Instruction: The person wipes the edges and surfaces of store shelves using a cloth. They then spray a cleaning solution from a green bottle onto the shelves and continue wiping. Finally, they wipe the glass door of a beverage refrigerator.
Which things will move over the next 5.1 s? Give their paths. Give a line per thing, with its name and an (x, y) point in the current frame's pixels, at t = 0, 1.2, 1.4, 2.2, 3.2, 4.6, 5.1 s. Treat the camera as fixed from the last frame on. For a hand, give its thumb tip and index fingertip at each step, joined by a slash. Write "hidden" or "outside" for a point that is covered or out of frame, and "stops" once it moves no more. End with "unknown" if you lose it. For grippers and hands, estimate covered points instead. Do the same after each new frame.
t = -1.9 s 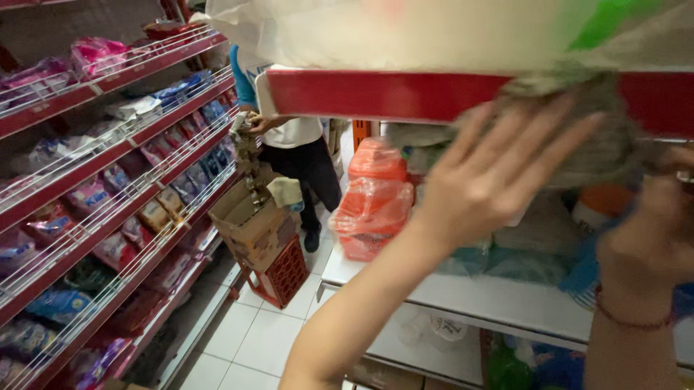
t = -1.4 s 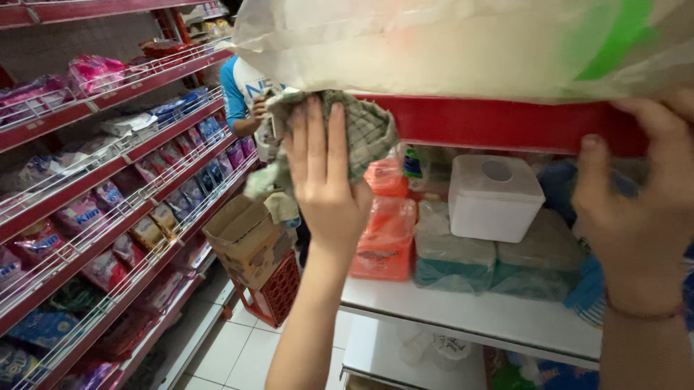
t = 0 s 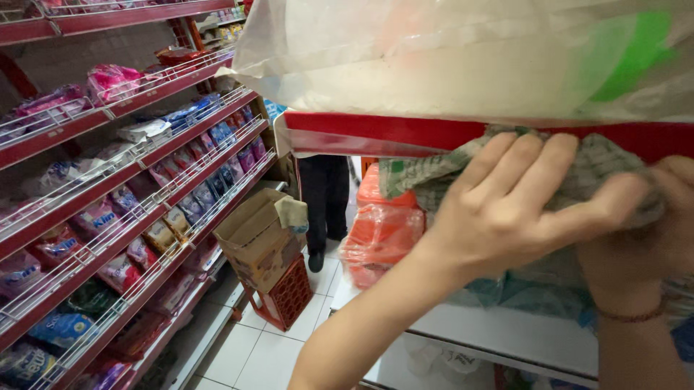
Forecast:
green checked cloth: (531, 173) outside outside outside hidden outside outside
left hand: (580, 189)/(613, 162) outside outside unknown
right hand: (577, 188)/(632, 176) outside outside unknown

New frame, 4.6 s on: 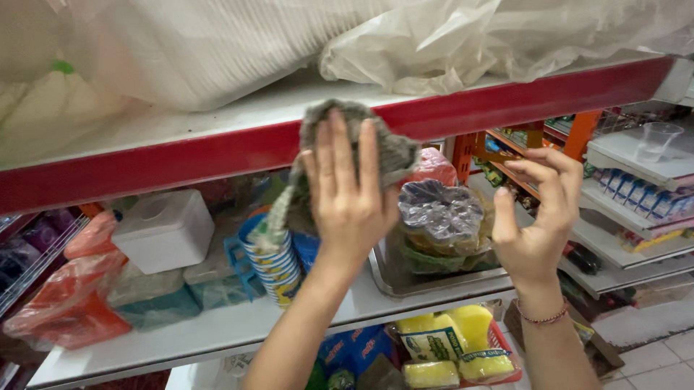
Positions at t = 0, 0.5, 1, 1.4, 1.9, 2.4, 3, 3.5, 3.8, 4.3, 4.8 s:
green checked cloth: (336, 157) (505, 150) (551, 143) (375, 159) (146, 193) outside outside outside outside outside outside
left hand: (380, 178)/(366, 123) (554, 143)/(586, 95) (589, 147)/(625, 98) (396, 167)/(420, 124) (167, 206)/(158, 159) outside outside outside outside outside outside
right hand: (504, 190)/(511, 173) (578, 199)/(590, 183) (588, 209)/(601, 185) (440, 212)/(446, 192) (239, 231)/(236, 214) (121, 259)/(109, 246) (61, 286)/(47, 275) (6, 213)/outside outside (12, 205)/outside (17, 205)/outside

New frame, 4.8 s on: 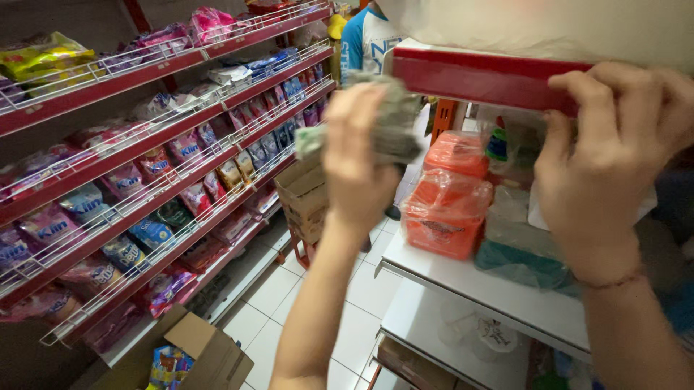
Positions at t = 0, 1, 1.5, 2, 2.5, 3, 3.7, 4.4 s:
green checked cloth: (380, 119) (575, 136) outside outside hidden hidden outside outside
left hand: (389, 124)/(380, 85) (603, 159)/(645, 102) outside unknown
right hand: (576, 132)/(564, 117) (693, 187)/(692, 158) outside unknown

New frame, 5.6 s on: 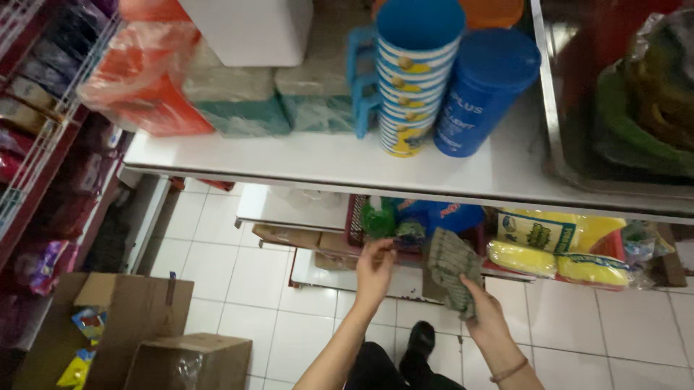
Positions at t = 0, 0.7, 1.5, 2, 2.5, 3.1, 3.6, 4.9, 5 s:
green checked cloth: (453, 265) (436, 265) (418, 250) (418, 269) (461, 312) (585, 362) outside hidden hidden
green spray bottle: (378, 217) (377, 215) (385, 292) (404, 339) outside outside outside outside outside
olive-tan folded cloth: (434, 284) (410, 286) hidden hidden hidden hidden outside outside outside
left hand: (392, 251)/(391, 240) (377, 213)/(386, 219) (326, 315)/(333, 323) (318, 375)/(330, 386) outside outside outside outside outside
right hand: (465, 280)/(460, 277) (440, 282)/(443, 273) (419, 286)/(426, 276) (430, 301)/(405, 285) (466, 382)/(451, 339) outside outside outside outside

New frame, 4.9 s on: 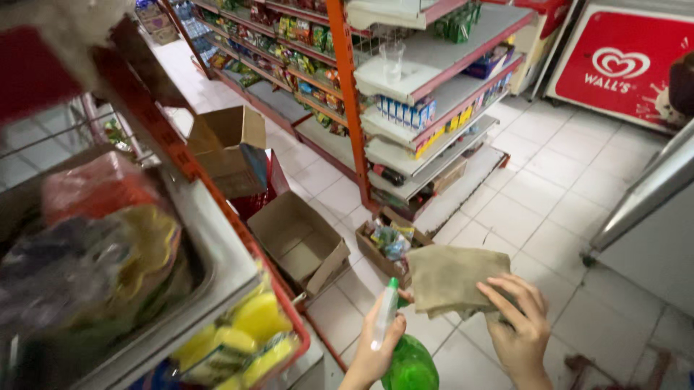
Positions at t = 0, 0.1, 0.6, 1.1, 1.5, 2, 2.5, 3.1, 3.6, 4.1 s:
green checked cloth: hidden hidden hidden hidden (464, 79) (441, 71) hidden hidden hidden hidden
green spray bottle: (403, 352) (406, 318) (419, 197) (438, 131) (443, 110) (441, 100) (440, 101) (440, 102) (482, 74) (579, 49)
olive-tan folded cloth: (458, 280) (460, 249) (460, 145) (460, 72) (441, 54) (426, 47) (418, 44) (437, 31) stops
left hand: (405, 316)/(409, 299) (409, 291)/(411, 275) (420, 183)/(414, 173) (439, 118)/(429, 115) (442, 101)/(433, 97) (439, 93)/(431, 87) (437, 93)/(429, 87) (441, 93)/(434, 87) (486, 64)/(486, 58) (592, 36)/(597, 32)
right hand: (491, 312)/(484, 286) (493, 279)/(488, 260) (486, 179)/(493, 167) (480, 106)/(483, 93) (458, 82)/(459, 70) (439, 74)/(440, 64) (425, 76)/(423, 66) (447, 87)/(445, 76) (508, 99)/(509, 90) (625, 78)/(631, 69)

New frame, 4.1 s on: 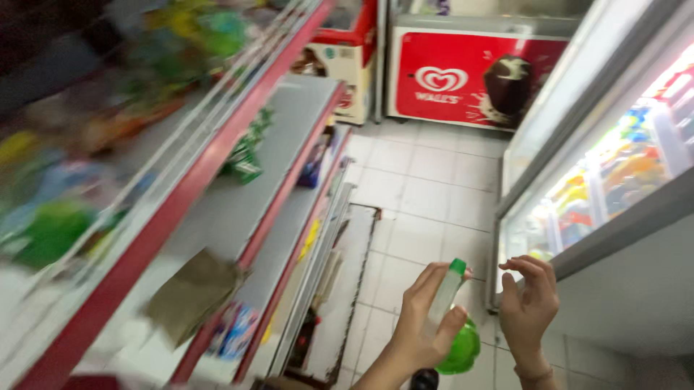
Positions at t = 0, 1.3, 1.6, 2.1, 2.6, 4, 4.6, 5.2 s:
green spray bottle: (453, 330) (580, 10) outside outside (676, 135) (494, 192) (481, 181) (468, 194)
left hand: (467, 306)/(465, 274) outside outside outside outside (541, 173)/(547, 172) (525, 168)/(527, 170) (514, 183)/(508, 188)
right hand: (507, 274)/(511, 262) (521, 85)/(618, 40) (580, 63)/outside (672, 122)/outside (601, 174)/outside (470, 204)/(497, 215) (465, 186)/(492, 197) (456, 194)/(481, 201)

